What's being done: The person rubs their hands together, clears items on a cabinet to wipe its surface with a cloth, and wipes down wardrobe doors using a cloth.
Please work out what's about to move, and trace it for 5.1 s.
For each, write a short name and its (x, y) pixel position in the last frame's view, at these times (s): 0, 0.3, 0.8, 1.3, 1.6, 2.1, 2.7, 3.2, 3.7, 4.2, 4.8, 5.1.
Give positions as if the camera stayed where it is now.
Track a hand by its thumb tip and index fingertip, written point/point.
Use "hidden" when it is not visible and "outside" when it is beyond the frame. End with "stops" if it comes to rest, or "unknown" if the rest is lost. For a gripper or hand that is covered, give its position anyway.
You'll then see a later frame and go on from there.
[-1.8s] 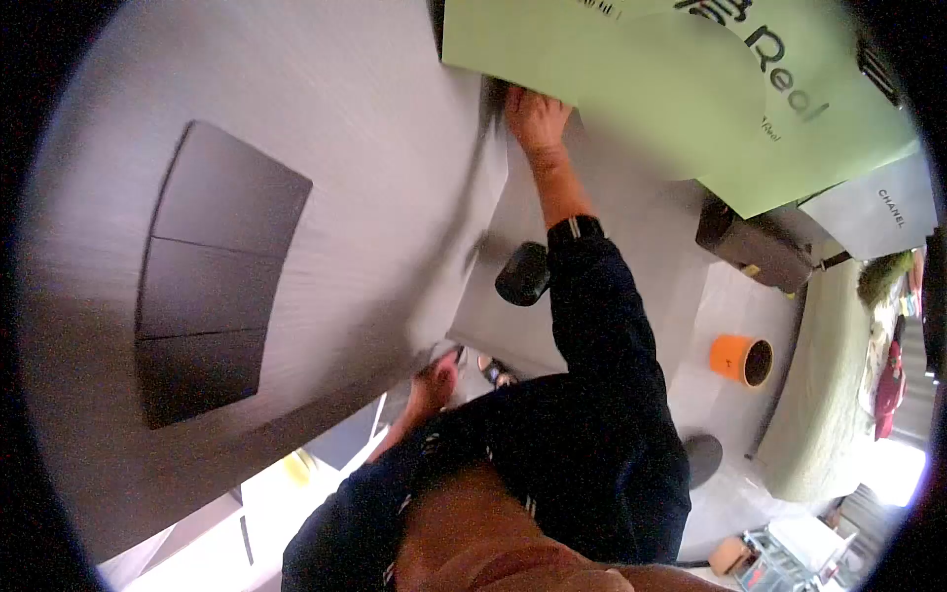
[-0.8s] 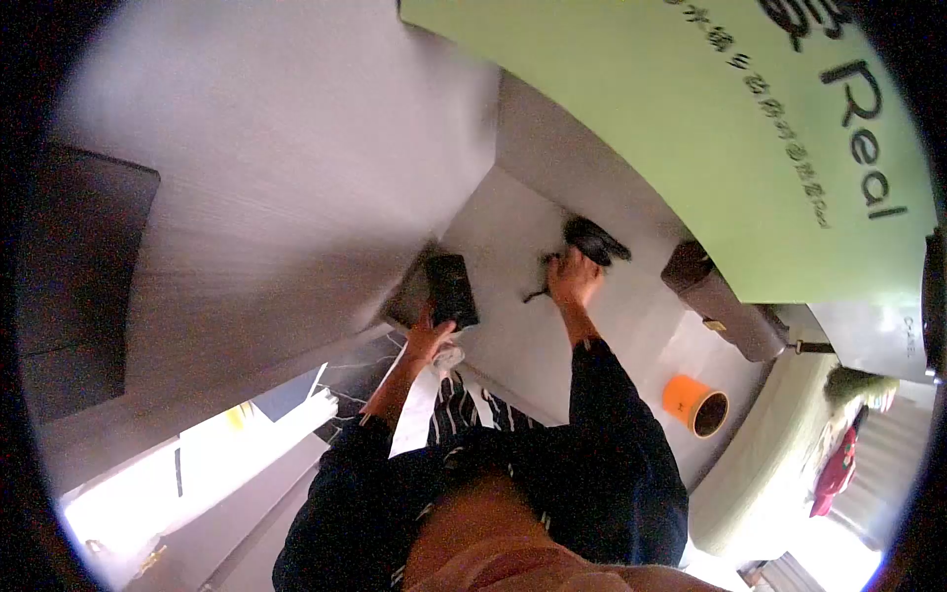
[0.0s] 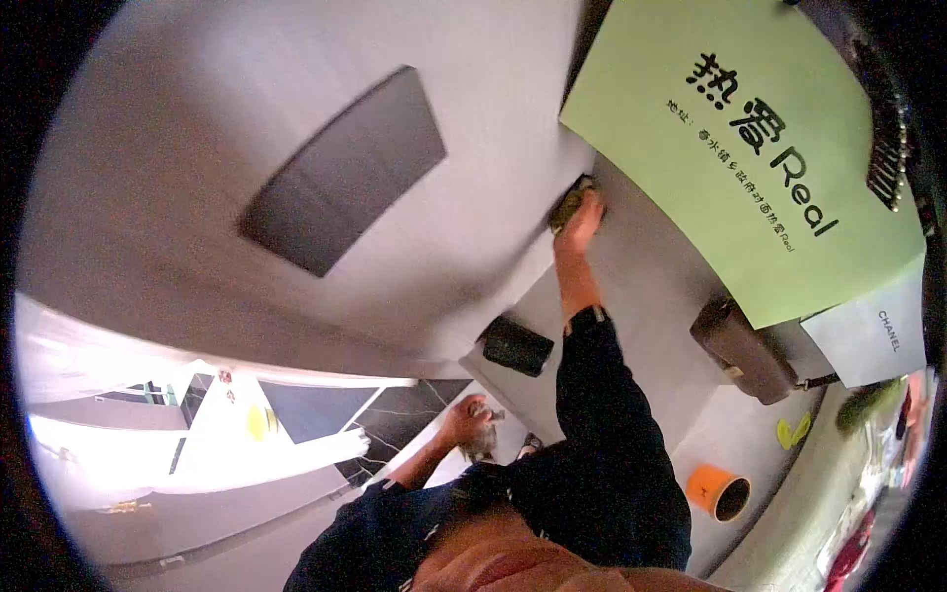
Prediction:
olive green cloth with black trim: (571, 204) (527, 173) outside hidden hidden (399, 352) (586, 430) (566, 368) (602, 326) (545, 278) (578, 443) (628, 477)
crumpled gray cloth: (482, 429) (460, 450) (436, 448) (413, 447) (399, 445) (417, 471) (488, 396) (535, 354) (589, 302) (499, 437) (433, 460) (436, 455)
black cylindrical container: (518, 346) (518, 346) (518, 346) (518, 346) (518, 346) (518, 346) (516, 346) (565, 309) (585, 253) stops
left hand: (487, 414)/(481, 400) (458, 444)/(457, 431) (419, 452)/(418, 441) (409, 449)/(409, 437) (397, 444)/(397, 435) (412, 457)/(415, 450) (495, 365)/(482, 350) (561, 329)/(550, 297) (584, 293)/(580, 259) (488, 427)/(489, 412) (435, 441)/(438, 432) (440, 431)/(444, 422)
right hand: (587, 194)/(599, 189) (464, 212)/(494, 155) unknown

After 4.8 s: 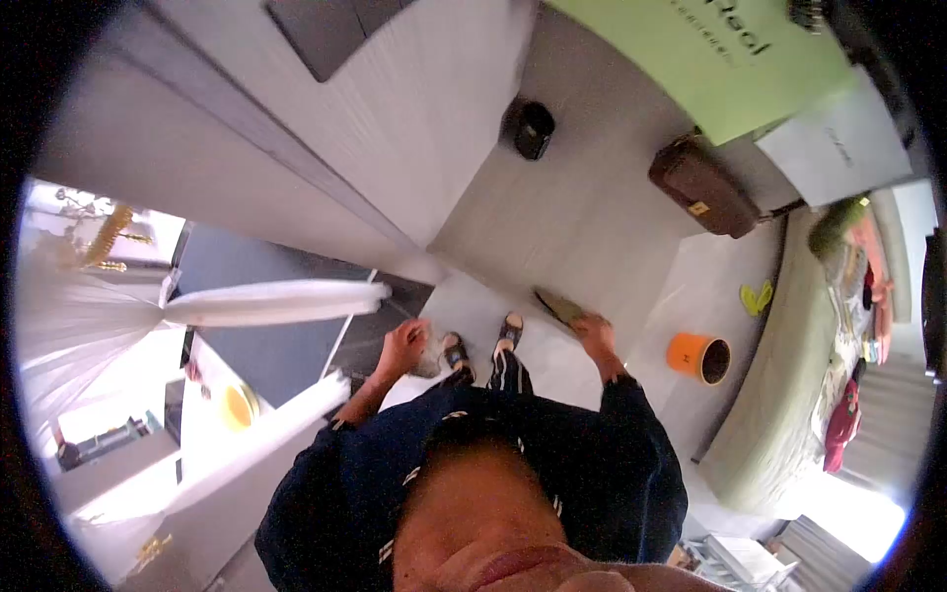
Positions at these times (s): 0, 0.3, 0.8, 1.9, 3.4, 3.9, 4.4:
olive green cloth with black trim: (562, 308) (624, 325) hidden (476, 318) (682, 347) (700, 308) (730, 294)
crumpled gray cloth: (426, 355) (428, 348) (418, 339) (453, 345) (539, 296) (604, 314) (878, 162)
left hand: (423, 334)/(423, 324) (426, 319)/(428, 309) (397, 324)/(397, 314) (457, 314)/(471, 272) (537, 284)/(536, 275) (593, 309)/(593, 293) unknown
right hand: (581, 326)/(576, 323) (635, 330)/(634, 311) unknown

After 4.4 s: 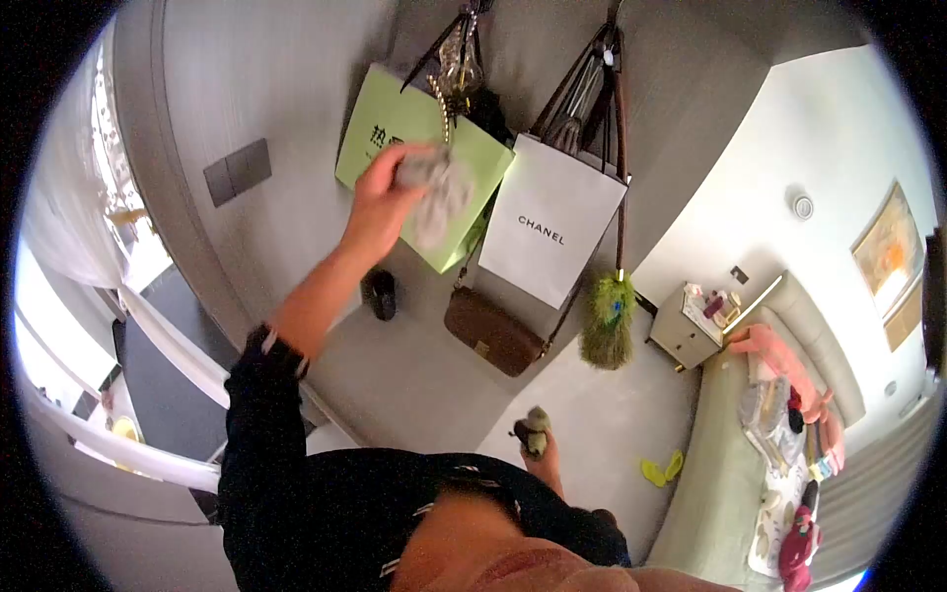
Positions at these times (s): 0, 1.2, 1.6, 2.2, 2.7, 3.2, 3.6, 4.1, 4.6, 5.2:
olive green cloth with black trim: (534, 431) (578, 536) (698, 460) (675, 155) (657, 285) (784, 127) (744, 115) (626, 280) (672, 156) (719, 137)
crumpled gray cloth: (435, 189) outside (380, 37) (347, 326) (404, 459) (472, 436) (546, 427) (583, 443) (601, 422) (629, 356)
left hand: (428, 188)/(430, 149) outside (375, 52)/(392, 40) (341, 330)/(333, 307) (399, 459)/(382, 441) (468, 439)/(458, 426) (541, 431)/(530, 426) (580, 446)/(566, 440) (603, 427)/(590, 428) (630, 359)/(620, 354)
right hand: (548, 427)/(536, 419) (571, 534)/(585, 531) (714, 469)/(722, 458) (680, 100)/(681, 75) (669, 275)/(674, 265) (825, 126)/(833, 121) (767, 96)/(777, 73) (632, 287)/(630, 285) (673, 161)/(673, 150) (727, 129)/(733, 122)

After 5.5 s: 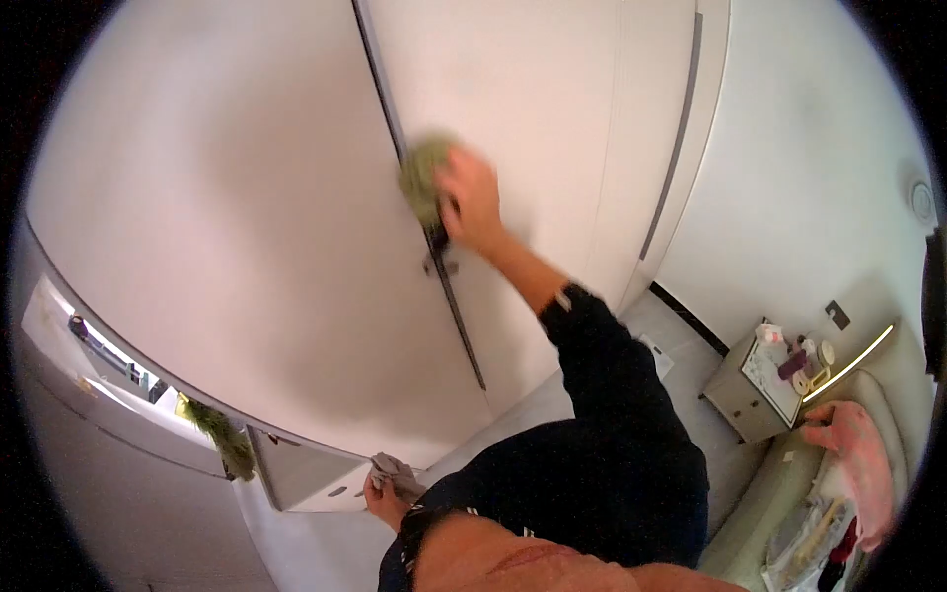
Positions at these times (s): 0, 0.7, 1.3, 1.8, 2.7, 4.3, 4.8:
olive green cloth with black trim: (429, 181) (549, 2) (500, 101) (519, 237) (669, 46) (709, 92) (701, 129)
crumpled gray cloth: (395, 475) (468, 413) (490, 459) (461, 429) (591, 348) (660, 301) (657, 295)
left hand: (386, 474)/(376, 463) (465, 418)/(448, 412) (485, 463)/(468, 458) (454, 433)/(437, 427) (591, 353)/(578, 350) (659, 296)/(646, 292) (659, 297)/(647, 289)
right hand: (445, 196)/(435, 174) (550, 9)/outside (505, 112)/(509, 81) (530, 242)/(522, 245) (674, 59)/(673, 55) (706, 79)/(706, 68) (706, 141)/(708, 131)

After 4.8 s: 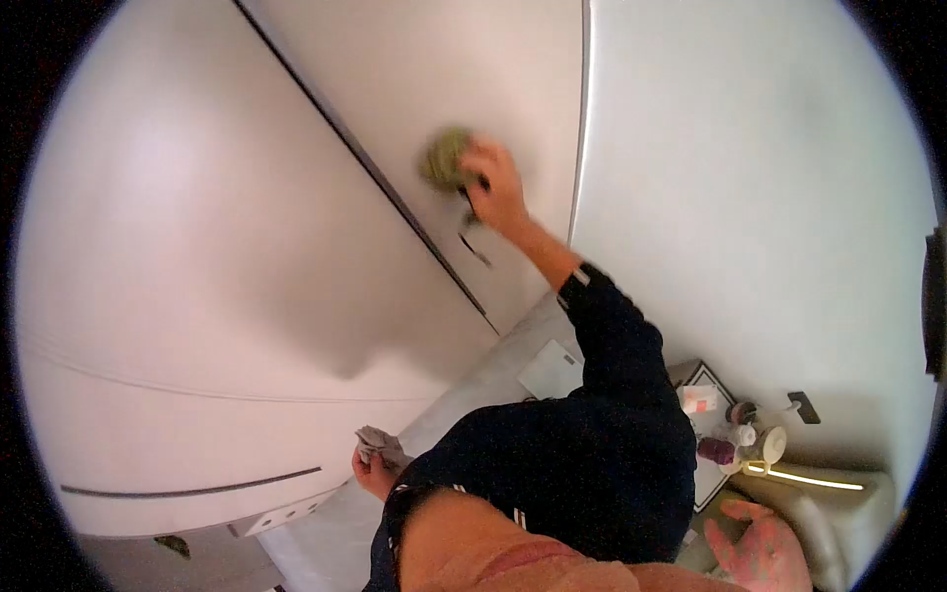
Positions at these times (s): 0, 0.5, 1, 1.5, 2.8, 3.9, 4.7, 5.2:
olive green cloth with black trim: (448, 160) (547, 115) (546, 316) (536, 436) (514, 335) hidden (450, 332) (454, 334)
crumpled gray cloth: (380, 445) (387, 416) (403, 410) hidden (442, 408) hidden (429, 401) (430, 396)
left hand: (379, 451)/(367, 439) (381, 417)/(374, 408) (398, 414)/(388, 398) (423, 458)/(428, 454) (444, 407)/(444, 407) unknown
right hand: (475, 179)/(465, 162) (533, 139)/(549, 121) (564, 54)/(577, 36) (546, 395)/(550, 392) (521, 331)/(515, 334) unknown

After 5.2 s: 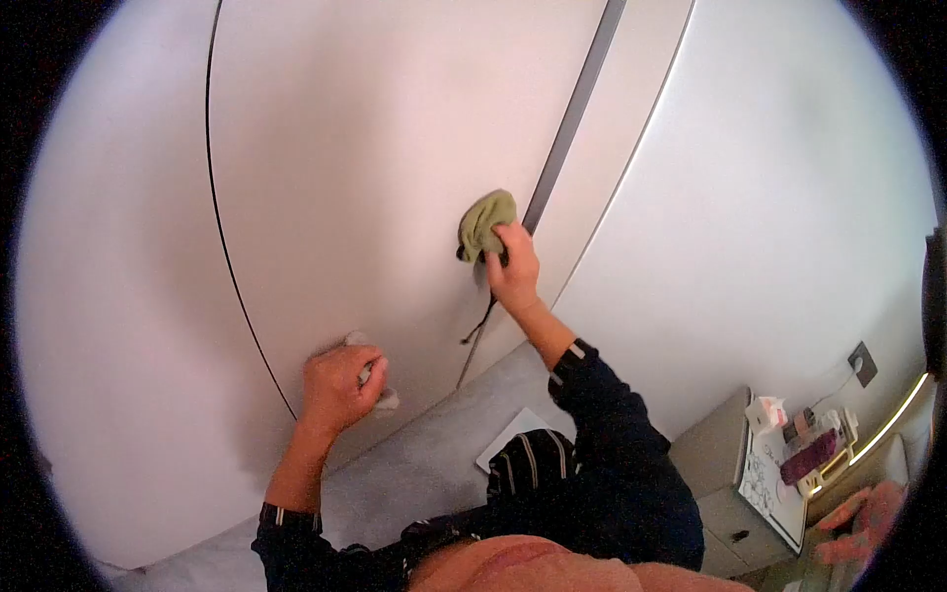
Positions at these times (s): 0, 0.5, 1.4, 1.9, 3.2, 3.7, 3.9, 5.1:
olive green cloth with black trim: (487, 225) (476, 173) (529, 267) (616, 102) (555, 268) (641, 55) (642, 68) (635, 83)
crumpled gray cloth: (371, 373) (385, 365) (412, 369) (368, 360) (374, 354) (388, 398) (393, 416) (394, 433)
left hand: (382, 365)/(376, 359) (392, 351)/(387, 347) (407, 361)/(409, 356) (359, 347)/(361, 341) (376, 348)/(378, 344) (392, 395)/(386, 397) (396, 412)/(390, 413) (404, 433)/(396, 436)
right hand: (495, 244)/(501, 221) (486, 201)/(495, 176) (527, 279)/(529, 266) (615, 124)/(624, 108) (552, 270)/(566, 259) (642, 64)/(650, 48) (651, 70)/(655, 54) (639, 82)/(653, 65)

